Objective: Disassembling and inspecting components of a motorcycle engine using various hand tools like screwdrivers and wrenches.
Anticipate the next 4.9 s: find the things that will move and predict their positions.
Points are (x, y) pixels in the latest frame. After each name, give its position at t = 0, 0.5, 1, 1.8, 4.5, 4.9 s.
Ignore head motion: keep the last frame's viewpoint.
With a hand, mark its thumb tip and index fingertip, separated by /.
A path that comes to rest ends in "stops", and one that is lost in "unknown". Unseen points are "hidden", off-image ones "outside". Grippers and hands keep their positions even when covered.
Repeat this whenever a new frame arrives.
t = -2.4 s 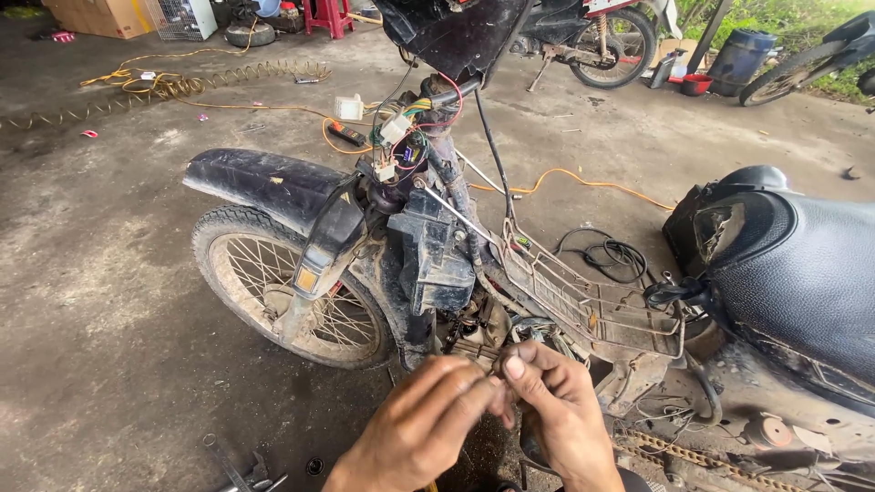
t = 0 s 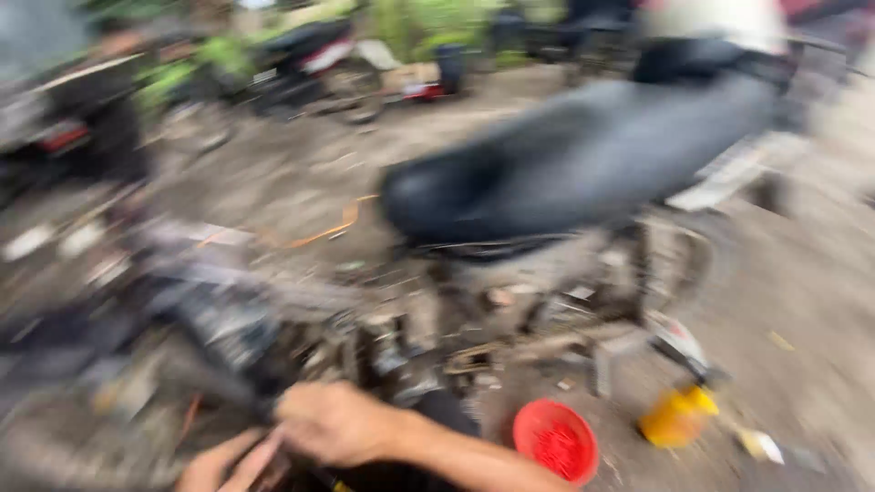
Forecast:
small brass carburetor jet: hidden (197, 465) (228, 444) (241, 450) (245, 449) (203, 461)
dark mobile phone: hidden hidden hidden hidden (615, 82) (632, 357)
left hand: (276, 449)/(291, 448) (195, 479)/(191, 484) (214, 448)/(227, 476) (234, 459)/(228, 462) (236, 459)/(239, 456) (196, 472)/(193, 464)
right hand: (296, 408)/(306, 413) (212, 423)/(233, 458) (238, 449)/(230, 439) (234, 433)/(260, 455) (615, 70)/(623, 63) (628, 324)/(608, 312)

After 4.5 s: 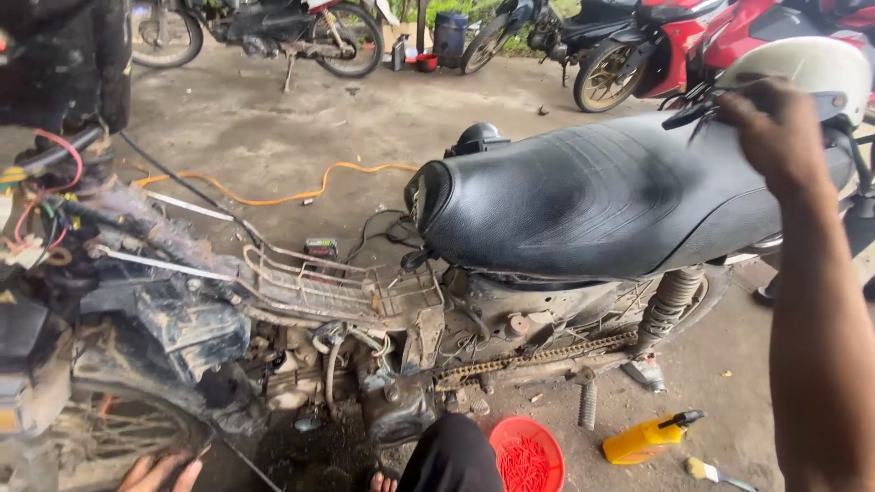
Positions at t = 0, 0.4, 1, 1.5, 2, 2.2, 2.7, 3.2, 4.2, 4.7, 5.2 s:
small brass carburetor jet: (204, 451) (157, 474) outside outside outside outside outside outside outside hidden hidden
dark mobile phone: (714, 112) (698, 422) outside hidden hidden hidden hidden hidden hidden hidden hidden
left hand: (193, 463)/(195, 458) (148, 488)/(144, 477) outside outside outside outside outside outside outside outside outside
right hand: (722, 99)/(727, 93) (696, 385)/(675, 368) outside outside outside outside outside outside outside outside outside

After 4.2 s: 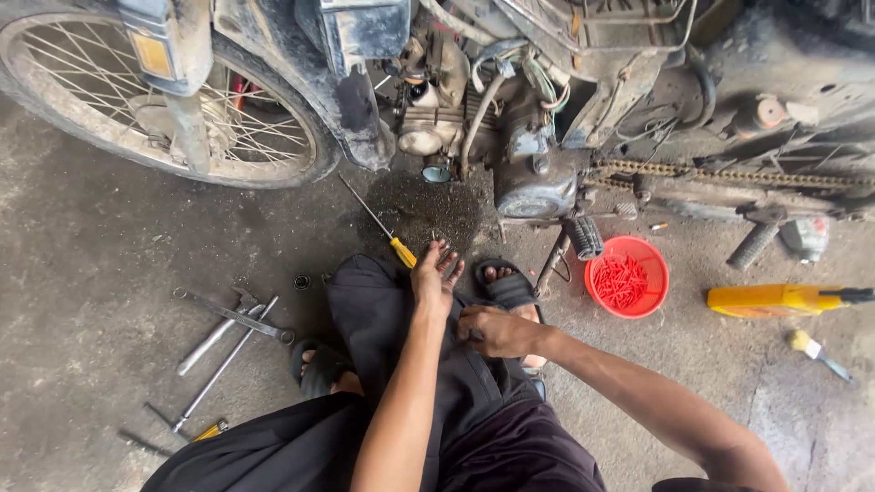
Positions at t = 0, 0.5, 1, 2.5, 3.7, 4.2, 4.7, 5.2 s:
small brass carburetor jet: (439, 243) hidden hidden (441, 223) hidden hidden hidden hidden
round metal carburetor float bowl: (436, 172) (436, 172) (436, 172) (436, 172) (422, 177) (434, 176) (434, 177) (400, 175)
left hand: (438, 242)/(445, 241) (430, 248)/(438, 246) (355, 188)/(382, 208) (436, 228)/(436, 225) (402, 178)/(408, 160) (411, 173)/(425, 164) (412, 177)/(418, 160) (378, 147)/(381, 144)
right hand: (468, 345)/(463, 340) (481, 366)/(475, 366) (491, 301)/(494, 284) (440, 214)/(453, 228) (462, 188)/(450, 208) (473, 200)/(473, 218) (467, 198)/(460, 217) (452, 193)/(461, 196)

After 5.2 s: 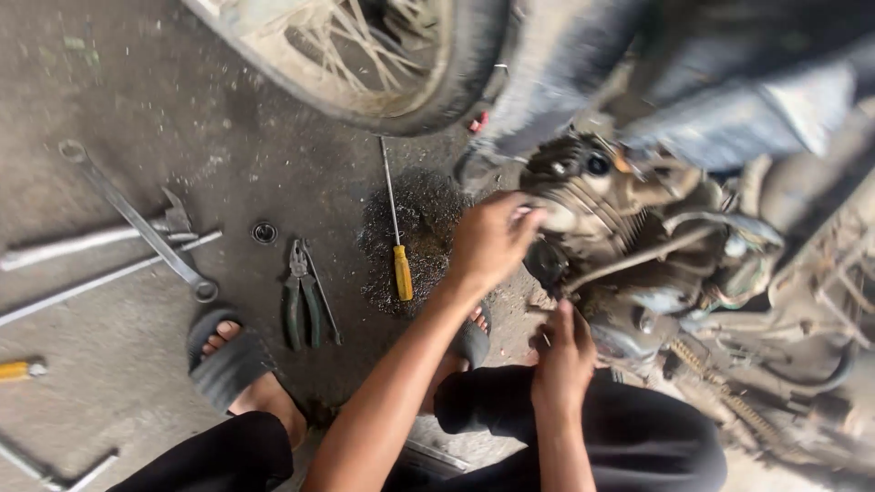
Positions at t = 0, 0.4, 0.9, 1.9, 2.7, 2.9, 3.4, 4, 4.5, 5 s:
left hand: (544, 212)/(541, 205) (581, 180)/(584, 148) (612, 163)/(597, 180) (602, 158)/(600, 169) (599, 141)/(608, 140) (599, 140)/(609, 155) (588, 148)/(600, 120) (577, 147)/(588, 141) (538, 184)/(525, 177) (586, 144)/(583, 171)
right hand: (566, 301)/(563, 303) (615, 190)/(590, 175) (631, 187)/(613, 170) (619, 187)/(609, 172) (628, 189)/(625, 181) (620, 183)/(615, 191) (599, 200)/(589, 187) (608, 189)/(597, 169) (620, 184)/(614, 180) (631, 182)/(614, 165)

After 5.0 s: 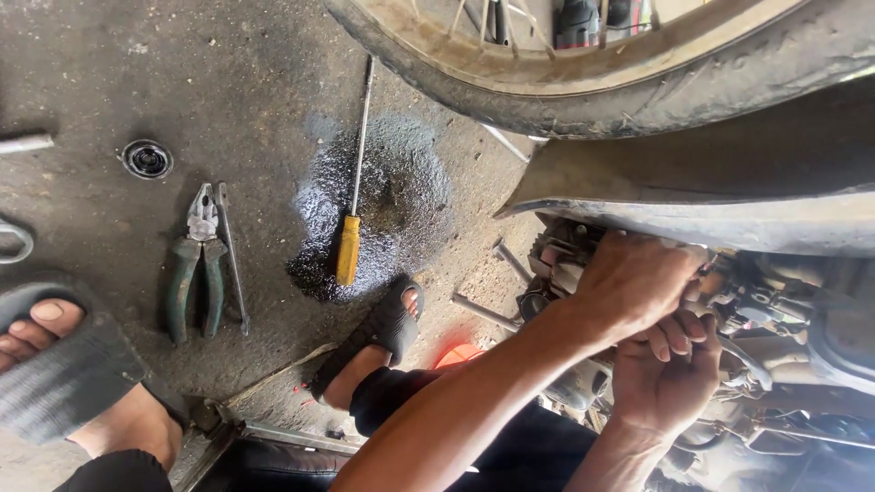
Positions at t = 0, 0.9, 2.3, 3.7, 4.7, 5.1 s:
small brass carburetor jet: hidden hidden (654, 452) outside outside outside
left hand: (695, 268)/(689, 303) (689, 267)/(675, 286) (661, 480)/(684, 462) outside outside outside
right hand: (710, 319)/(699, 292) (706, 323)/(698, 308) (669, 431)/(668, 419) outside outside outside

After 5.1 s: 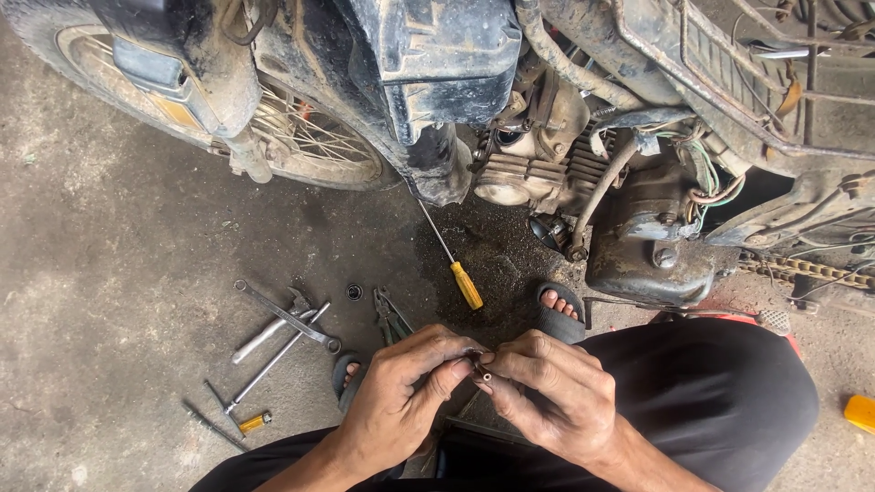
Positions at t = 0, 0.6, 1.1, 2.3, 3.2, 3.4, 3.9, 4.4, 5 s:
small brass carburetor jet: (483, 373) (491, 367) (461, 350) (463, 364) hidden hidden hidden hidden hidden
left hand: (465, 363)/(486, 355) (474, 368)/(485, 345) (453, 357)/(459, 338) (456, 368)/(445, 372) (430, 430)/(428, 421) (437, 464)/(438, 429) (408, 396)/(400, 394) (433, 335)/(436, 327) (527, 233)/(531, 223)
right hand: (479, 378)/(491, 366) (485, 372)/(490, 360) (485, 365)/(489, 356) (468, 369)/(476, 371) (484, 415)/(488, 436) (497, 429)/(500, 442) (446, 384)/(433, 375) (466, 330)/(469, 329) (449, 327)/(463, 333)

